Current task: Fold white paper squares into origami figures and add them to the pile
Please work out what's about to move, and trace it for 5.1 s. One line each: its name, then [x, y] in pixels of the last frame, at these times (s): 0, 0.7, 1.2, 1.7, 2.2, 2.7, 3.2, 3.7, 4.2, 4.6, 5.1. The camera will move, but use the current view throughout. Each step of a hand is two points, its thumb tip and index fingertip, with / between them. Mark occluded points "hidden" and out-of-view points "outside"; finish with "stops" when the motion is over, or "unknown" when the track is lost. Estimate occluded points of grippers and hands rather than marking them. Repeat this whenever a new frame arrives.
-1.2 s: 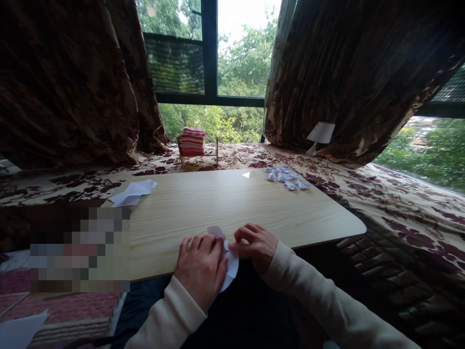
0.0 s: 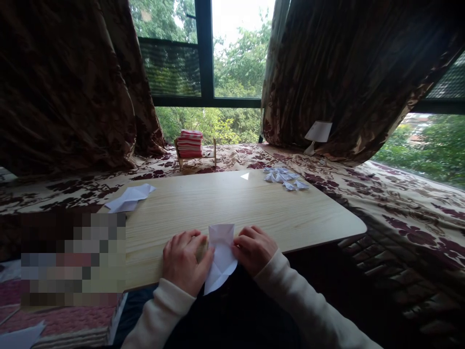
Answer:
white origami paper: [221, 258] [223, 259] [223, 263] [224, 265] [223, 268] [223, 273] [224, 274] [221, 274] [221, 275] [221, 272] [222, 269]
left hand: [209, 247]/[206, 239] [214, 247]/[214, 247] [214, 251]/[218, 250] [215, 250]/[219, 251] [214, 240]/[213, 250] [213, 260]/[218, 254] [215, 253]/[216, 255] [213, 252]/[215, 255] [211, 264]/[217, 258] stops
right hand: [234, 246]/[234, 248] [234, 245]/[236, 248] [234, 248]/[233, 250] [228, 250]/[227, 248] [226, 246]/[228, 250] [227, 253]/[223, 250] [227, 253]/[223, 252] [224, 259]/[221, 253] [229, 258]/[220, 251] [230, 259]/[225, 256] [227, 256]/[224, 255]

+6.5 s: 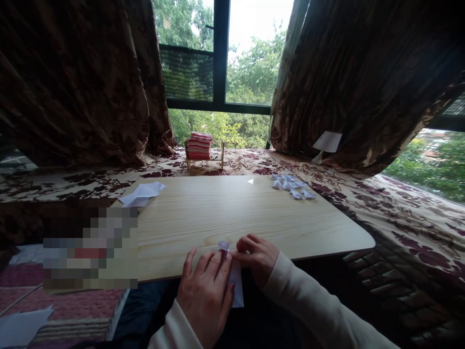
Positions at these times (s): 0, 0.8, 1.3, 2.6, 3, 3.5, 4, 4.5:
right hand: [241, 262]/[229, 258] [235, 252]/[223, 248] [238, 252]/[230, 253] [228, 254]/[217, 249] [232, 257]/[225, 250] [235, 250]/[223, 245] [227, 252]/[222, 249] [233, 257]/[221, 249]

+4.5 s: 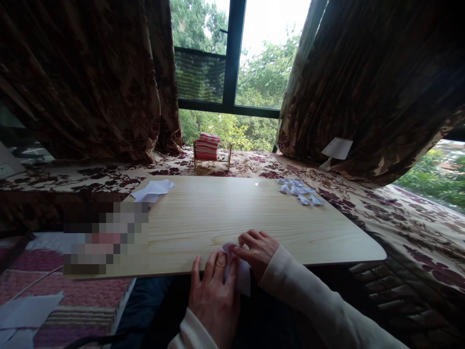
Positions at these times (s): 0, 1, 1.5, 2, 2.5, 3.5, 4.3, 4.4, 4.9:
white origami paper: [242, 270] [241, 269] [241, 266] [240, 269] [238, 270] [231, 277] stops
left hand: [237, 284]/[239, 257] [241, 288]/[241, 257] [235, 284]/[241, 258] [231, 271]/[237, 255] [228, 266]/[237, 259] [221, 259]/[228, 254] [225, 258]/[232, 254] [225, 258]/[231, 255] [220, 261]/[228, 259]
right hand: [241, 258]/[229, 249] [244, 257]/[229, 250] [251, 250]/[236, 243] [241, 251]/[234, 245] [239, 244]/[234, 247] [234, 254]/[232, 254] [237, 255]/[232, 256] [237, 255]/[232, 256] [239, 261]/[238, 263]

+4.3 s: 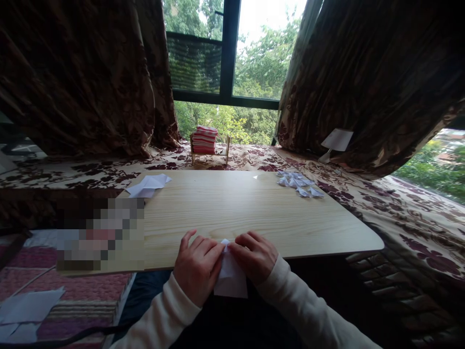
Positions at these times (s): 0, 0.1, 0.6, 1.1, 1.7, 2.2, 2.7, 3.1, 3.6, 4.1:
white origami paper: [230, 269] [230, 268] [229, 268] [230, 268] [231, 266] [234, 259] [233, 253] [230, 259] [228, 263] [228, 258]
left hand: [222, 251]/[229, 248] [222, 251]/[228, 249] [217, 255]/[225, 253] [217, 256]/[220, 253] [219, 268]/[230, 257] [236, 272]/[234, 248] [236, 268]/[234, 243] [223, 275]/[232, 250] [220, 276]/[233, 250] [218, 272]/[232, 249]
right hand: [234, 249]/[229, 250] [234, 248]/[229, 250] [236, 254]/[235, 256] [234, 248]/[230, 251] [239, 247]/[233, 243] [238, 243]/[230, 244] [242, 240]/[229, 238] [232, 243]/[226, 242] [227, 243]/[228, 248] [229, 238]/[227, 241]

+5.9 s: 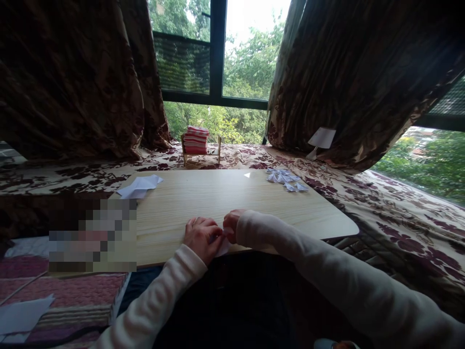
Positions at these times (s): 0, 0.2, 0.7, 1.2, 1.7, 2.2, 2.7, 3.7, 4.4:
white origami paper: [223, 243] [225, 242] [225, 240] [231, 251] [234, 249] [230, 249] [232, 251] stops
left hand: [224, 236]/[223, 239] [223, 235]/[223, 239] [222, 232]/[222, 237] [232, 274]/[233, 245] [237, 265]/[234, 239] [241, 268]/[234, 241] [241, 267]/[233, 240] [237, 264]/[232, 240] [231, 261]/[232, 241]
right hand: [230, 237]/[233, 238] [234, 238]/[234, 235] [246, 228]/[243, 226] [227, 229]/[225, 230] [239, 234]/[228, 233] [226, 237]/[223, 235] [229, 240]/[221, 235] [232, 243]/[221, 236] [232, 242]/[225, 236]

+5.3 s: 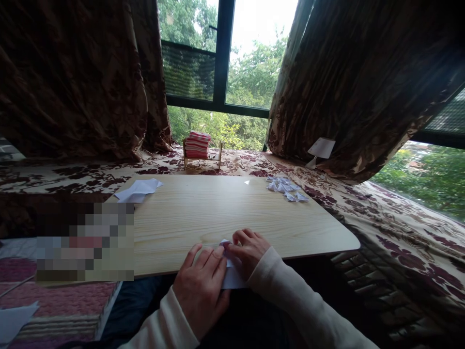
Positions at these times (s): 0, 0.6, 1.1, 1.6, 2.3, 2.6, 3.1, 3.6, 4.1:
left hand: [231, 282]/[231, 260] [228, 283]/[231, 260] [228, 283]/[233, 259] [231, 287]/[235, 260] [233, 287]/[234, 259] [233, 285]/[235, 259] [225, 293]/[229, 268] [213, 255]/[222, 251] [214, 258]/[221, 253]

